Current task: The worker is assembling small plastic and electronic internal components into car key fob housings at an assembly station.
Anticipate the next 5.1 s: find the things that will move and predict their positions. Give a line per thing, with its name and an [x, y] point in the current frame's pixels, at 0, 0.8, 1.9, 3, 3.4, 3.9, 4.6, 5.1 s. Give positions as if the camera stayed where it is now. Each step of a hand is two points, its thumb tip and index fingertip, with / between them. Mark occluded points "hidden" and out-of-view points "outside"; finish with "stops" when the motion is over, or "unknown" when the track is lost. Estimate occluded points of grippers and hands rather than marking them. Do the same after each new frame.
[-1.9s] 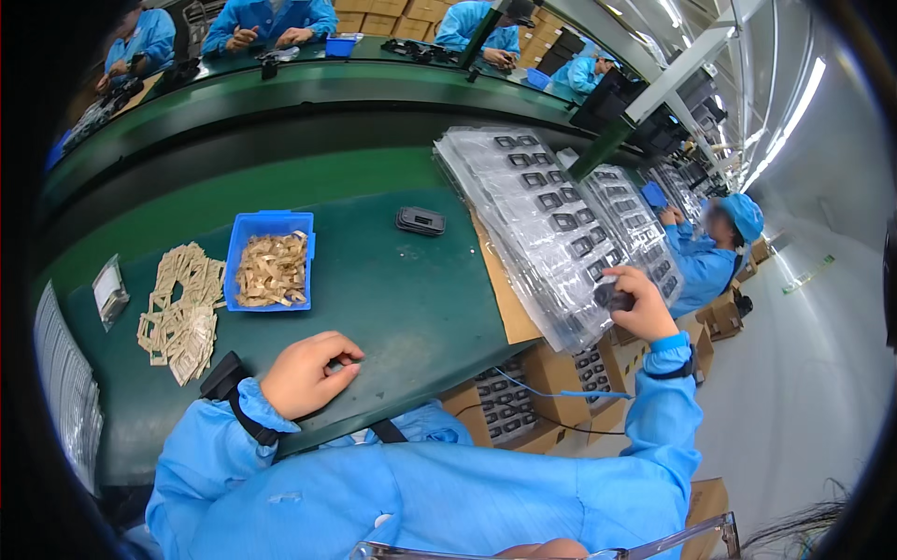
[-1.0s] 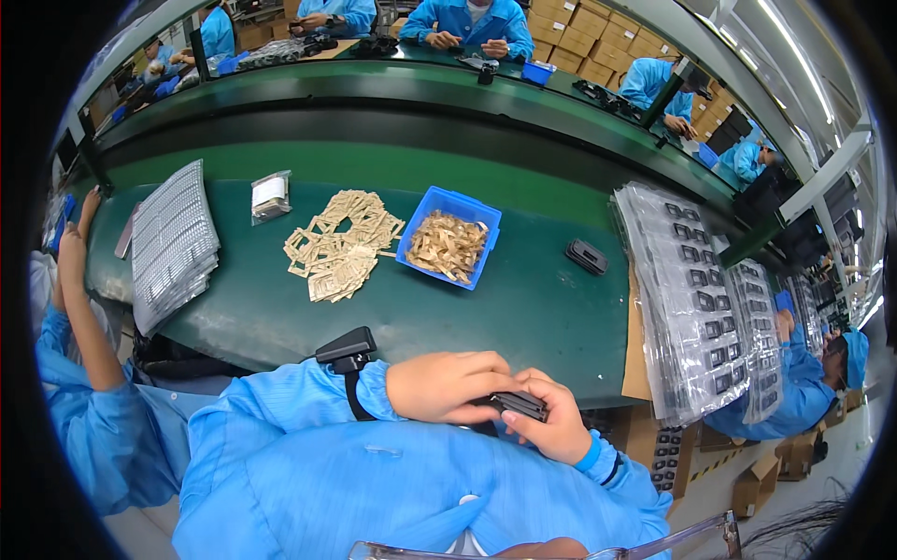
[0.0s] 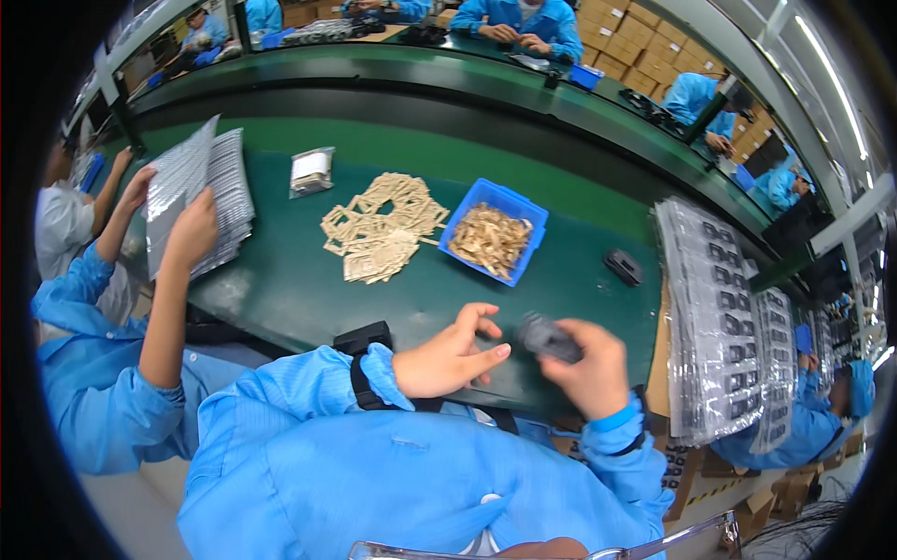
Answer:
stack of black key fob housings: [548, 339] [626, 270] [619, 283] stops
rectangular adhesive gasket: hidden hidden [520, 256] [506, 250] [484, 226] [480, 215] [491, 236] [518, 241]
left hand: [504, 350]/[492, 315] [360, 276]/[361, 271] [503, 275]/[518, 257] [506, 278]/[495, 272] [455, 244]/[461, 241] [454, 222]/[452, 231] [463, 225]/[461, 223] [480, 236]/[486, 227]
right hand: [547, 359]/[561, 325] [625, 286]/[637, 263] [526, 275]/[526, 260] [515, 283]/[521, 261] [497, 274]/[506, 247] [478, 257]/[490, 251] [512, 250]/[515, 248] [522, 254]/[520, 249]

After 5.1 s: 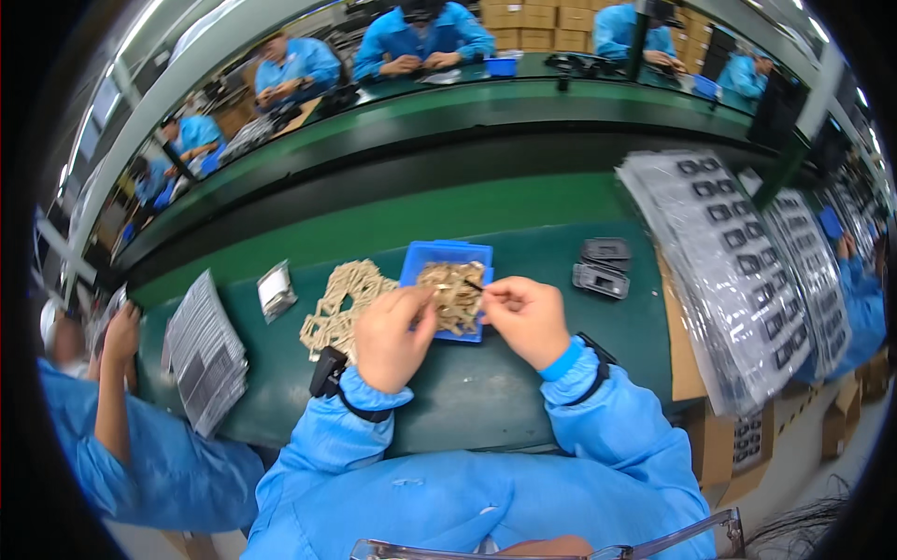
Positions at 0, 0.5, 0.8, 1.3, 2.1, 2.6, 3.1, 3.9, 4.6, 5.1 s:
rectangular adhesive gasket: [474, 287] [484, 294] [462, 319] [458, 333] [459, 338] [456, 331] [450, 331] [456, 337] [453, 342] [475, 306]
left hand: [429, 303]/[429, 293] [438, 312]/[438, 302] [447, 321]/[452, 306] [449, 335]/[449, 327] [445, 337]/[443, 334] [442, 331]/[447, 319] [438, 331]/[442, 320] [443, 333]/[448, 322] [438, 335]/[443, 328] [408, 297]/[404, 292]
right hand: [482, 299]/[480, 292] [490, 304]/[489, 298] [466, 339]/[470, 315] [460, 325]/[459, 327] [463, 333]/[465, 338] [457, 320]/[461, 328] [452, 321]/[457, 333] [459, 330]/[462, 336] [455, 336]/[464, 341] [483, 307]/[482, 308]

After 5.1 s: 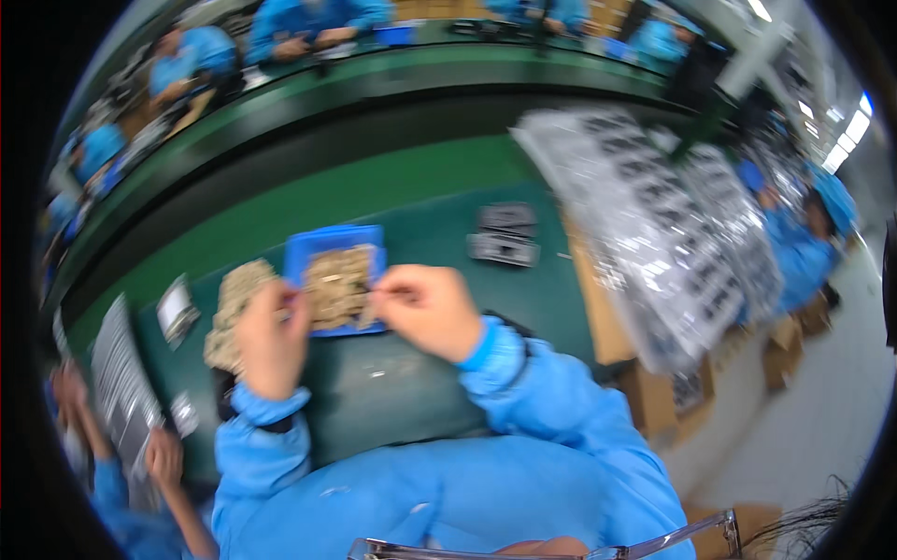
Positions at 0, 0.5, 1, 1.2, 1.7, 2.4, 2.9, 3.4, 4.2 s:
black key fob housing: hidden hidden hidden hidden [499, 244] [420, 399] [416, 402] [420, 399] [422, 396]
rectangular adhesive gasket: [367, 298] [352, 298] [432, 369] [470, 381] [533, 369] [441, 391] [419, 399] hidden hidden
left hand: [296, 299]/[291, 295] [307, 295]/[328, 296] [411, 377]/[407, 375] [449, 392]/[447, 390] [479, 258]/[482, 244] [403, 422]/[396, 400] [408, 424]/[398, 401] [411, 423]/[405, 397] [406, 416]/[411, 406]
right hand: [375, 298]/[375, 299] [383, 305]/[376, 299] [441, 390]/[436, 355] [479, 399]/[481, 373] [538, 387]/[554, 366] [459, 406]/[461, 382] [438, 410]/[432, 388] [439, 410]/[431, 387] [435, 407]/[426, 380]

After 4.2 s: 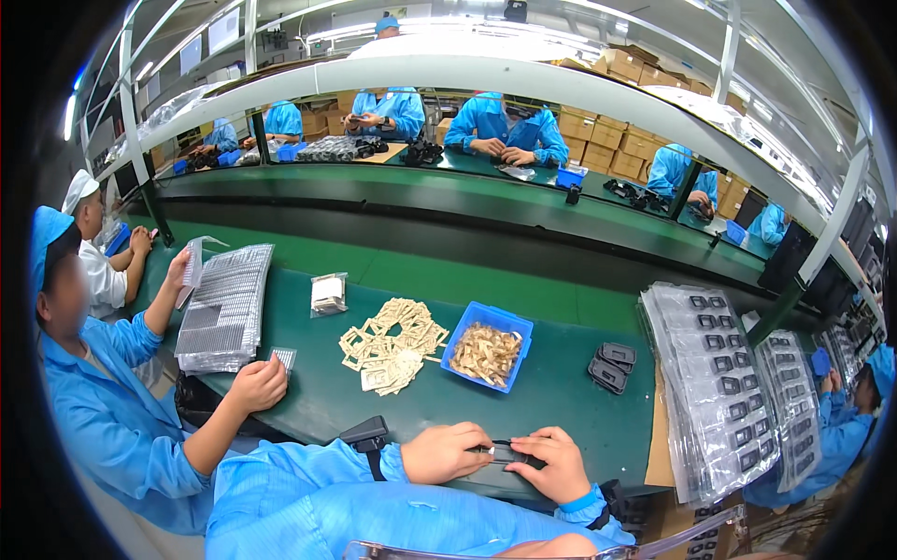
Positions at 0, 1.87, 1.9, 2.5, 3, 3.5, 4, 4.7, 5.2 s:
black key fob housing: [505, 455] [512, 352] [515, 350] [499, 354] [513, 347] [497, 359] [505, 366] [504, 371] [506, 361]
left hand: [484, 464]/[492, 458] [509, 345]/[506, 336] [509, 341]/[507, 335] [485, 348]/[484, 341] [488, 351]/[484, 346] [493, 349]/[498, 321] [499, 375]/[505, 360] [498, 374]/[506, 364] [496, 358]/[489, 354]
right hand: [508, 468]/[514, 445] [537, 345]/[530, 343] [536, 340]/[530, 340] [502, 379]/[506, 363] [511, 375]/[525, 353] [522, 364]/[515, 354] [512, 376]/[515, 365] [514, 374]/[514, 372] [507, 374]/[514, 356]

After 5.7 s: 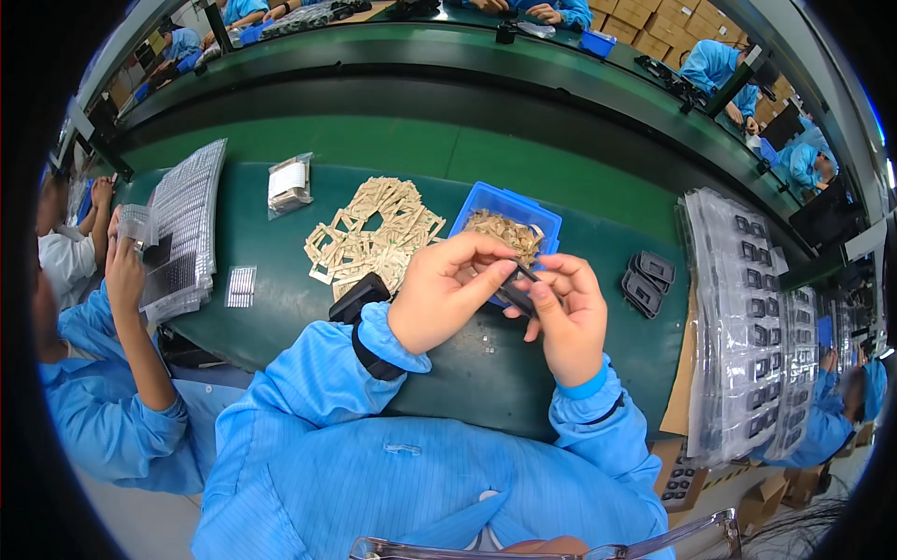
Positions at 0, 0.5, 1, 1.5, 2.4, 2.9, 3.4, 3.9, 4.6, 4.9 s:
black key fob housing: [517, 286] [513, 273] [521, 264] [511, 264] [530, 290] [528, 292] [525, 292] [524, 298] [514, 314] [499, 305]
left hand: [508, 271]/[510, 251] [496, 259]/[495, 247] [504, 284]/[511, 270] [493, 271]/[496, 261] [510, 291]/[522, 271] [508, 298]/[523, 275] [509, 297]/[523, 276] [517, 297]/[524, 273] [508, 296]/[505, 293] [498, 288]/[495, 286]
right hand: [537, 282]/[535, 260] [526, 298]/[530, 261] [517, 301]/[526, 261] [518, 303]/[518, 267] [525, 297]/[531, 277] [527, 298]/[529, 285] [529, 299]/[530, 286] [564, 273]/[538, 272] [537, 279]/[532, 286] [505, 288]/[508, 275]

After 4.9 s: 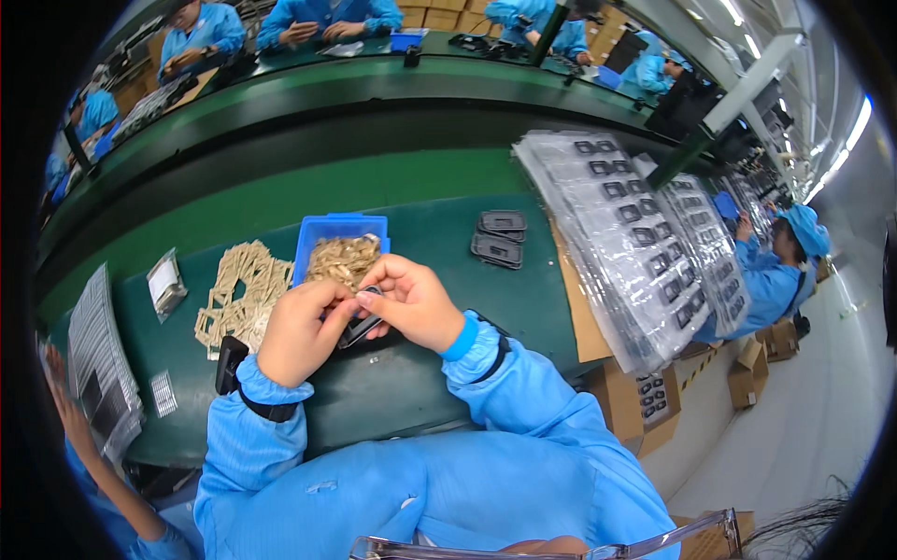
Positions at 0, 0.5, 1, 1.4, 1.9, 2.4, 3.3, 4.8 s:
black key fob housing: [360, 318] [370, 320] [460, 309] [442, 310] hidden hidden hidden hidden
rectangular adhesive gasket: hidden hidden hidden hidden hidden [247, 270] [303, 242] [370, 283]
left hand: [354, 303]/[350, 302] [362, 313]/[362, 298] [308, 265]/[319, 259] [331, 274]/[330, 262] [261, 297]/[252, 297] [229, 280]/[225, 279] [281, 261]/[281, 238] [372, 313]/[371, 311]
right hand: [361, 301]/[360, 288] [381, 340]/[380, 313] [474, 319]/[483, 301] [453, 247]/[469, 238] [400, 284]/[410, 286] [388, 293]/[400, 296] [389, 288]/[387, 280] [391, 310]/[375, 298]

